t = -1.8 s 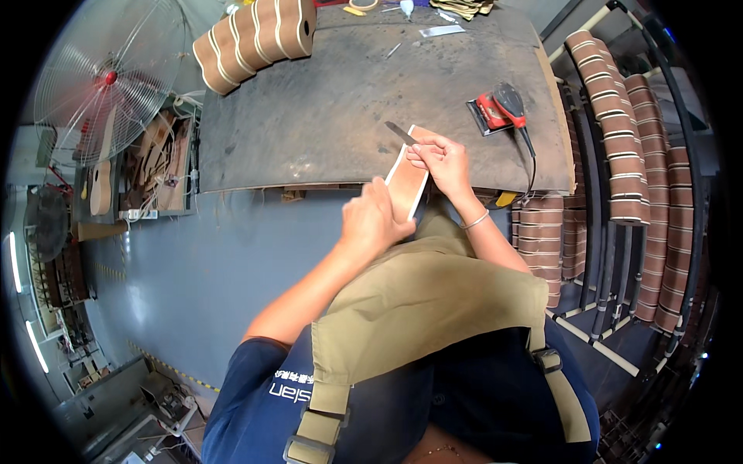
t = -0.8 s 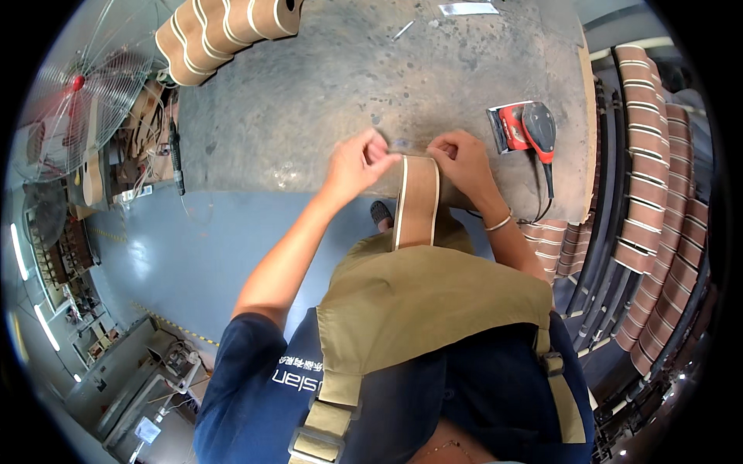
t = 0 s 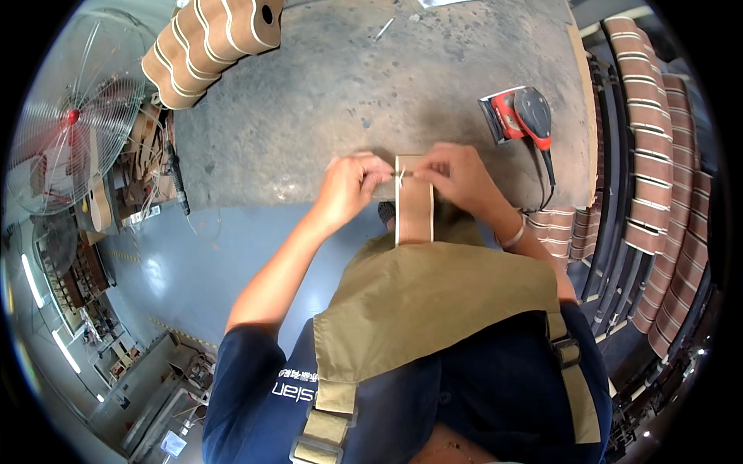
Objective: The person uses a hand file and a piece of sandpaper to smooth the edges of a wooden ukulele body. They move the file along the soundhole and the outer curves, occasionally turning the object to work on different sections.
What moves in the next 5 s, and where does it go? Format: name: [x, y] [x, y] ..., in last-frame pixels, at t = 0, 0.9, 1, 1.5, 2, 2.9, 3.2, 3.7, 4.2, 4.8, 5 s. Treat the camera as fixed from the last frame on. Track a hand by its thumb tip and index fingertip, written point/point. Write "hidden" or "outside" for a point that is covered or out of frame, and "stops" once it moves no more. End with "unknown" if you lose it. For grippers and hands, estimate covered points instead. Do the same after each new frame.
wooden ukulele body: [414, 203] [415, 207] [412, 200] [414, 197] [415, 200] [414, 195] [415, 199] [401, 187] [405, 206] stops
thin metal hand file: [404, 174] [419, 157] [420, 144] [419, 149] [420, 153] [423, 193] [453, 209] [483, 165] [444, 151] [432, 128] [383, 137]
left hand: [382, 173]/[387, 170] [399, 165]/[403, 160] [403, 144]/[404, 141] [398, 149]/[405, 151] [399, 156]/[404, 157] [404, 203]/[404, 201] [422, 233]/[406, 198] [360, 202]/[371, 167] [396, 205]/[378, 172] [402, 195]/[363, 145] [362, 139]/[337, 109]
right hand: [421, 175]/[423, 172] [437, 163]/[435, 154] [435, 144]/[432, 137] [439, 150]/[428, 143] [442, 159]/[427, 152] [446, 197]/[430, 189] [469, 215]/[461, 199] [476, 178]/[476, 175] [432, 164]/[431, 160] [438, 141]/[440, 139] [404, 145]/[406, 142]

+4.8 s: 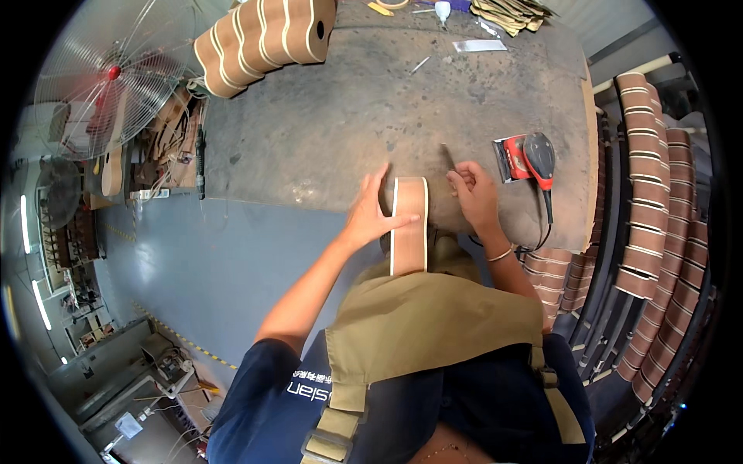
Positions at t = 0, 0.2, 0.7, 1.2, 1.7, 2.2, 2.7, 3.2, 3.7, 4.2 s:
wooden ukulele body: [409, 226] [410, 228] [409, 226] [408, 222] [407, 220] [408, 215] [408, 209] [407, 214] [409, 210] [409, 206]
thin metal hand file: [448, 160] [404, 161] [398, 177] [400, 189] [396, 209] [403, 183] [398, 243] [415, 168] [418, 172] [417, 188]
left hand: [412, 217]/[384, 166] [384, 159]/[367, 128] [382, 179]/[389, 176] [377, 190]/[386, 187] [374, 211]/[387, 208] [375, 185]/[388, 181] [377, 236]/[389, 234] [398, 169]/[404, 168] [400, 177]/[409, 176] [402, 192]/[403, 194]
right hand: [451, 172]/[454, 171] [421, 171]/[424, 169] [412, 177]/[410, 175] [413, 193]/[414, 188] [411, 217]/[407, 212] [414, 190]/[413, 184] [417, 236]/[415, 230] [433, 172]/[423, 163] [444, 186]/[429, 172] [445, 202]/[428, 188]

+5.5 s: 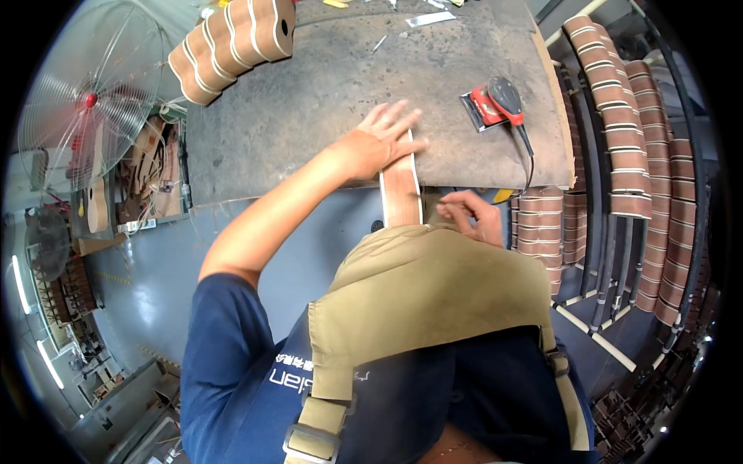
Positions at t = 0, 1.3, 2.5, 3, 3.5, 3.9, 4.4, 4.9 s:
wooden ukulele body: [401, 186] [396, 152] [397, 152] [393, 161] [394, 141] [394, 147] [401, 157] [379, 137]
thin metal hand file: [439, 212] [389, 104] [390, 187] [397, 118] [402, 135] [404, 172] [425, 201] [471, 168]
left hand: [392, 148]/[412, 140] [390, 170]/[351, 111] [368, 198]/[376, 188] [386, 118]/[386, 117] [382, 140]/[386, 136] [388, 185]/[397, 173] [405, 181]/[429, 166] [365, 132]/[347, 136]
right hand: [447, 207]/[443, 199] [408, 108]/[410, 108] [417, 194]/[405, 182] [410, 116]/[402, 114] [423, 147]/[411, 130] [423, 194]/[415, 170] [436, 207]/[429, 195] [468, 181]/[464, 172]

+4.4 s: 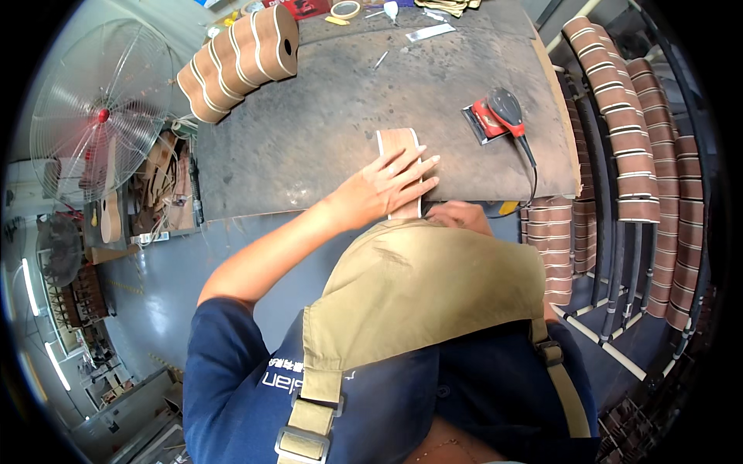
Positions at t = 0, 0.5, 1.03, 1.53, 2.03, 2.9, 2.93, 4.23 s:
wooden ukulele body: [401, 174] [381, 154] [378, 163] [380, 162] [381, 158] [379, 182] [380, 183] [398, 185]
thin metal hand file: [427, 216] [473, 181] [381, 105] [391, 123] [422, 179] [421, 164] [423, 173] [422, 184]
left hand: [405, 197]/[429, 182] [367, 149]/[351, 153] [371, 138]/[353, 111] [373, 136]/[356, 112] [371, 128]/[354, 108] [360, 176]/[362, 148] [360, 175]/[362, 147] [408, 193]/[381, 142]
right hand: [439, 221]/[431, 209] [470, 194]/[466, 185] [392, 107]/[383, 104] [394, 129]/[388, 125] [422, 181]/[418, 173] [423, 170]/[415, 166] [424, 178]/[417, 173] [423, 185]/[418, 180]

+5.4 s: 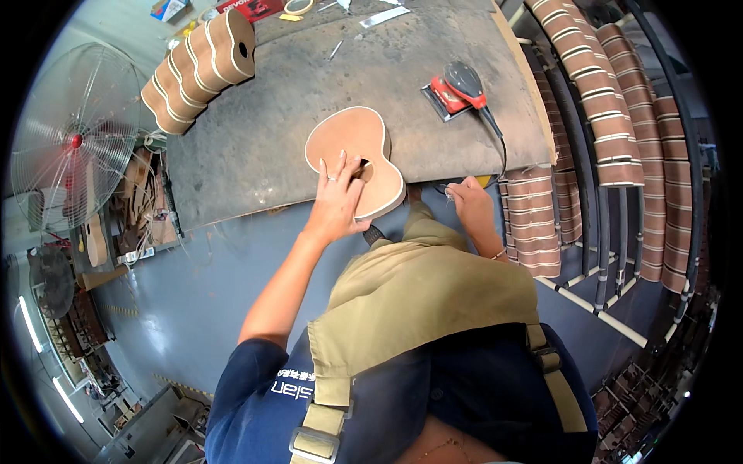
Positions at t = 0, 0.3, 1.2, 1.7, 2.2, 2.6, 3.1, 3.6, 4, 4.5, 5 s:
wooden ukulele body: [354, 160] [347, 130] [346, 137] [347, 139] [349, 141] [349, 142] [345, 133] [344, 146] stops
thin metal hand file: [445, 188] [446, 191] [335, 89] [338, 105] [384, 130] [372, 187] [397, 133] [340, 106] [385, 131] [362, 164] hidden
left hand: [365, 219]/[359, 187] [302, 132]/[304, 118] [335, 120]/[310, 104] [312, 116]/[311, 115] [309, 112]/[306, 114] [315, 104]/[309, 107] [328, 136]/[300, 136] [341, 159]/[315, 166] [341, 150]/[319, 157] [341, 147]/[318, 151] [347, 149]/[306, 140]
right hand: [450, 192]/[451, 191] [446, 195]/[448, 191] [339, 91]/[331, 92] [341, 106]/[333, 106] [387, 133]/[379, 130] [367, 194]/[363, 184] [392, 138]/[385, 136] [343, 108]/[337, 110] [384, 135]/[381, 128] [361, 169]/[357, 162] [354, 245]/[352, 241]

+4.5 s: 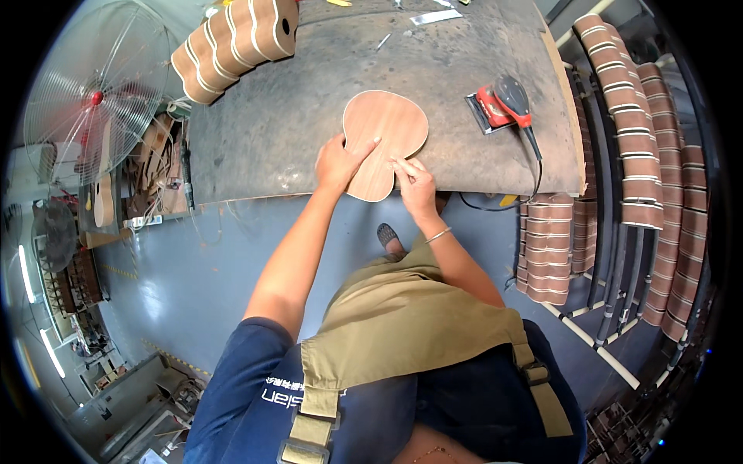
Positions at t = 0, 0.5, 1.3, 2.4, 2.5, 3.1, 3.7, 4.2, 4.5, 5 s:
wooden ukulele body: [381, 142] [379, 140] [536, 213] [642, 238] stops
thin metal hand file: [395, 162] hidden hidden hidden hidden hidden hidden hidden [409, 129] [399, 134]
wooden ukulele body: [275, 28] [275, 28] [275, 28] [275, 28] [276, 11] [288, 25] [407, 175] [417, 185] stops
left hand: [376, 142]/[351, 142] [382, 145]/[340, 129] [527, 219]/[516, 182] [316, 53]/[282, 42] [300, 38]/[259, 30] [306, 44]/[277, 47] [420, 232]/[387, 192] [398, 230]/[397, 203] [379, 136]/[378, 126] [383, 137]/[383, 137]
right hand: [393, 167]/[390, 160] [374, 245]/[372, 240] [520, 255]/[534, 236] [635, 252]/[633, 261] [631, 244]/[630, 253] [599, 191]/[607, 186] [405, 183]/[417, 128] [443, 162]/[457, 137] [421, 129]/[422, 127] [413, 135]/[412, 133]

